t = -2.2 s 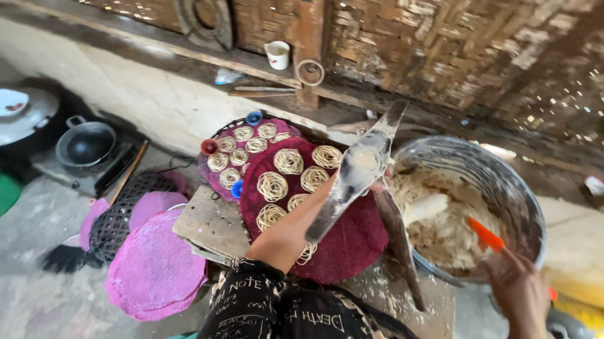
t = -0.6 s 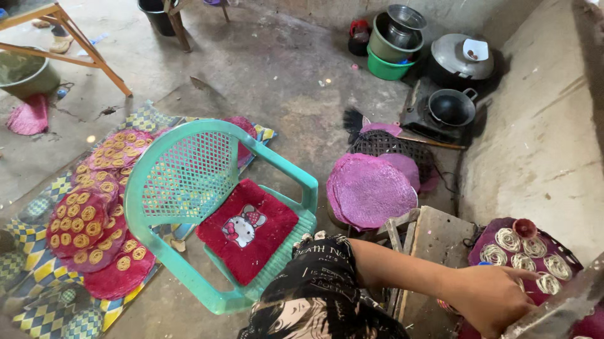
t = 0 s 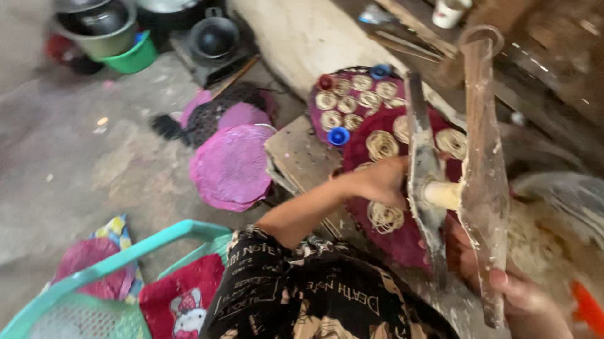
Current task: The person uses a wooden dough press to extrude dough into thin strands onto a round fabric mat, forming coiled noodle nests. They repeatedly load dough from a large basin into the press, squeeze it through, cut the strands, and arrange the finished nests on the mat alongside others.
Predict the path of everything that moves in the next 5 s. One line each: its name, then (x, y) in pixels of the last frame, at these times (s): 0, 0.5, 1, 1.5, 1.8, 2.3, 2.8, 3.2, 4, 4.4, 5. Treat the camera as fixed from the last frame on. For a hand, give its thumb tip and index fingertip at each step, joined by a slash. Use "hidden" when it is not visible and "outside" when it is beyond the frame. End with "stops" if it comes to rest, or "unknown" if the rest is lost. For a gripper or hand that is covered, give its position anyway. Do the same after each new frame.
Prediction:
wooden press handle with metal barrel: (425, 188) (494, 272) (469, 262) (475, 263) (464, 237) (468, 270) (464, 222) (463, 219) (439, 222) (495, 243) (486, 245)
wooden press plunger: (481, 193) (590, 307) (514, 280) (521, 298) (506, 280) (505, 301) (499, 240) (500, 233) (465, 244) (534, 271) (522, 271)
left hand: (406, 199)/(435, 159) (496, 190)/(594, 130) (471, 126)/(505, 143) (477, 120)/(507, 149) (471, 104)/(495, 137) (491, 148)/(510, 173) (470, 89)/(494, 115) (452, 90)/(470, 117) (429, 101)/(446, 131) (496, 95)/(536, 123) (489, 116)/(528, 129)
right hand: (498, 262)/(461, 249) outside/(501, 321) outside/(489, 312) outside outside outside (514, 310)/(498, 297) (518, 311)/(498, 306) (473, 313)/(466, 316) outside/(506, 330) (538, 326)/outside

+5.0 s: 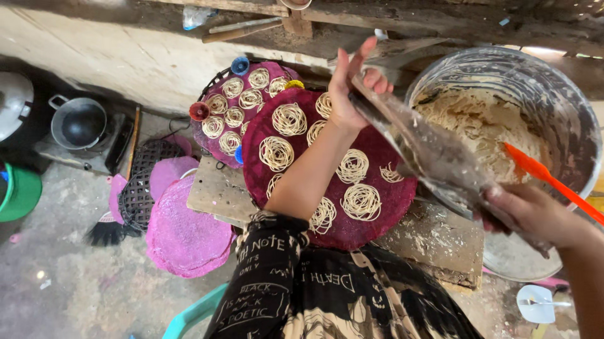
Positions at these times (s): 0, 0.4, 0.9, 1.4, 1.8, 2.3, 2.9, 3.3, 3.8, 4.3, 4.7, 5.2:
wooden press handle with metal barrel: (408, 156) (408, 163) (393, 177) (402, 127) (377, 129) (377, 125) (379, 137) (394, 121) (300, 141) (185, 238) (180, 238) (184, 225)
wooden press plunger: (444, 158) (441, 164) (423, 181) (431, 122) (394, 120) (399, 115) (396, 130) (407, 110) (306, 122) (152, 255) (149, 256) (159, 244)
left hand: (334, 50)/(372, 39) (325, 50)/(368, 41) (319, 71)/(356, 66) outside (285, 25)/(321, 7) (275, 24)/(311, 10) (296, 44)/(329, 36) (303, 28)/(345, 15) (326, 132)/(315, 110) (99, 218)/(61, 224) (105, 223)/(67, 236) (120, 214)/(86, 225)
right hand: (483, 189)/(476, 211) (484, 200)/(482, 216) (463, 214)/(462, 231) (477, 158)/(462, 180) (435, 138)/(439, 167) (441, 141)/(446, 156) (439, 157)/(441, 172) (450, 142)/(444, 150) (394, 128)/(383, 120) (403, 129)/(385, 124) (409, 129)/(389, 121) (402, 128)/(386, 118)

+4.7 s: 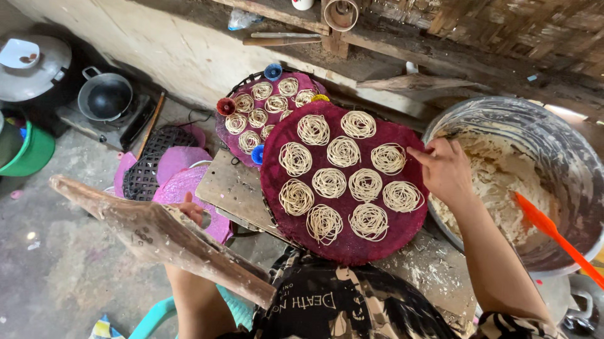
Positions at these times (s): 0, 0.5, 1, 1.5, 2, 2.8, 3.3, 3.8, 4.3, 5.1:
wooden press handle with metal barrel: (189, 224) (194, 213) (194, 217) (197, 212) (226, 200) (447, 219) (370, 152) (357, 177) (355, 200) (387, 178)
wooden press plunger: (156, 235) (168, 226) (164, 229) (168, 227) (235, 185) (561, 279) (524, 193) (440, 203) (427, 226) (424, 216)
dough knife: (527, 274) (527, 274) (527, 274) (527, 274) hidden hidden hidden (548, 274) (568, 270) (544, 228)
left hand: (122, 195)/(87, 200) (138, 189)/(106, 194) (147, 188)/(117, 194) (158, 186)/(130, 191) (265, 177)/(247, 157) (418, 208)/(429, 199) (415, 182)/(433, 141) (394, 178)/(404, 146) (384, 188)/(397, 163) (403, 199)/(405, 174)
right hand: (427, 163)/(409, 151) (420, 161)/(406, 148) (427, 168)/(411, 156) (429, 171)/(418, 159) (485, 186)/(505, 161) (596, 235)/outside (544, 231)/(562, 217) (516, 243)/(514, 244) (521, 256)/(519, 254) (585, 267)/(574, 243)

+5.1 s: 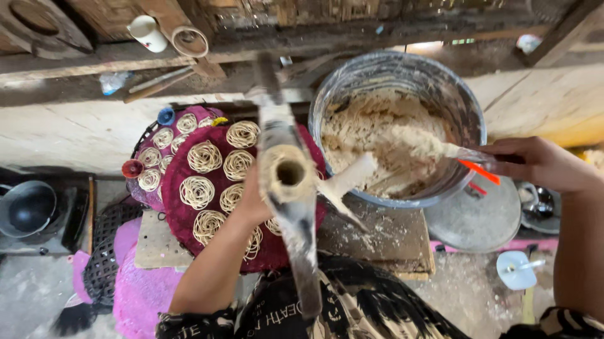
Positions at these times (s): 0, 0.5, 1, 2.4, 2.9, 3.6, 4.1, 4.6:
wooden press handle with metal barrel: (289, 173) (360, 156) (335, 142) (343, 130) (374, 147) (344, 119) (359, 108) (376, 120)
wooden press plunger: (335, 191) (369, 181) (353, 182) (370, 181) (360, 197) (373, 169) (371, 164) (375, 176)
dough knife: (453, 151) (435, 132) (411, 132) (423, 150) (423, 149) (445, 105) (425, 125) (423, 118)
left hand: (310, 185)/(304, 161) (351, 158)/(352, 142) (339, 141)/(331, 129) (346, 138)/(339, 120) (361, 155)/(359, 141) (347, 128)/(331, 110) (360, 114)/(348, 99) (367, 122)/(357, 110)
right hand: (491, 169)/(476, 153) (463, 140)/(447, 117) (460, 139)/(469, 119) (471, 156)/(475, 134) (470, 145)/(469, 125) (463, 134)/(470, 121) (449, 141)/(454, 131) (433, 131)/(441, 124)

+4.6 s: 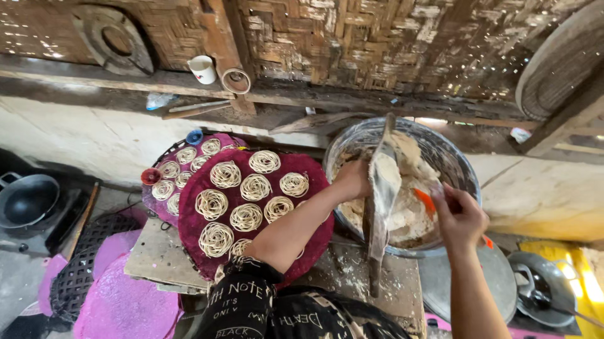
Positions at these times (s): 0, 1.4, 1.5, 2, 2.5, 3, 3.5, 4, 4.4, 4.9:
wooden press handle with metal barrel: (383, 179) (312, 142) (302, 139) (294, 160) (326, 146) (319, 143) (292, 145) (259, 216) (248, 232) (169, 243)
wooden press plunger: (376, 231) (362, 216) (361, 217) (352, 231) (375, 230) (376, 219) (356, 233) (354, 218) (260, 195) (174, 213)
dough knife: (427, 177) (402, 239) (400, 243) stops
left hand: (375, 179)/(367, 167) (333, 176)/(340, 157) (328, 177)/(332, 158) (319, 188)/(330, 167) (347, 177)/(366, 144) (342, 164)/(360, 139) (311, 174)/(331, 144) (272, 230)/(271, 173) (242, 252)/(231, 230) (168, 260)/(154, 246)
right hand: (434, 197)/(441, 192) (432, 220)/(432, 213) (417, 224)/(390, 223) (384, 193)/(375, 192) (361, 193)/(358, 167) (409, 187)/(412, 183) (400, 193)/(415, 181) (388, 233)/(342, 228) (288, 260)/(277, 204) (201, 288)/(192, 218)

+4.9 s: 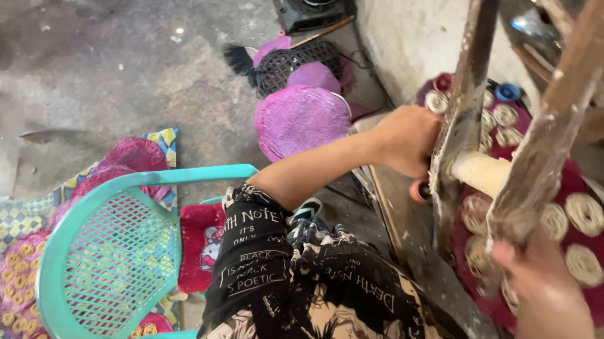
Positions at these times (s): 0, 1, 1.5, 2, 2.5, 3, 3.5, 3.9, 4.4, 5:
wooden press handle with metal barrel: (451, 162) hidden hidden hidden hidden hidden outside outside (549, 330) (561, 335)
wooden press plunger: (533, 169) hidden hidden hidden outside outside outside outside outside outside
round pink mesh mat: (302, 121) (302, 121) (302, 121) (366, 43) outside (575, 233) outside stops
left hand: (432, 170)/(437, 148) (323, 190)/(320, 189) (318, 163)/(320, 157) (350, 95)/(371, 73) (570, 229)/outside (491, 297)/(526, 305) outside outside outside outside

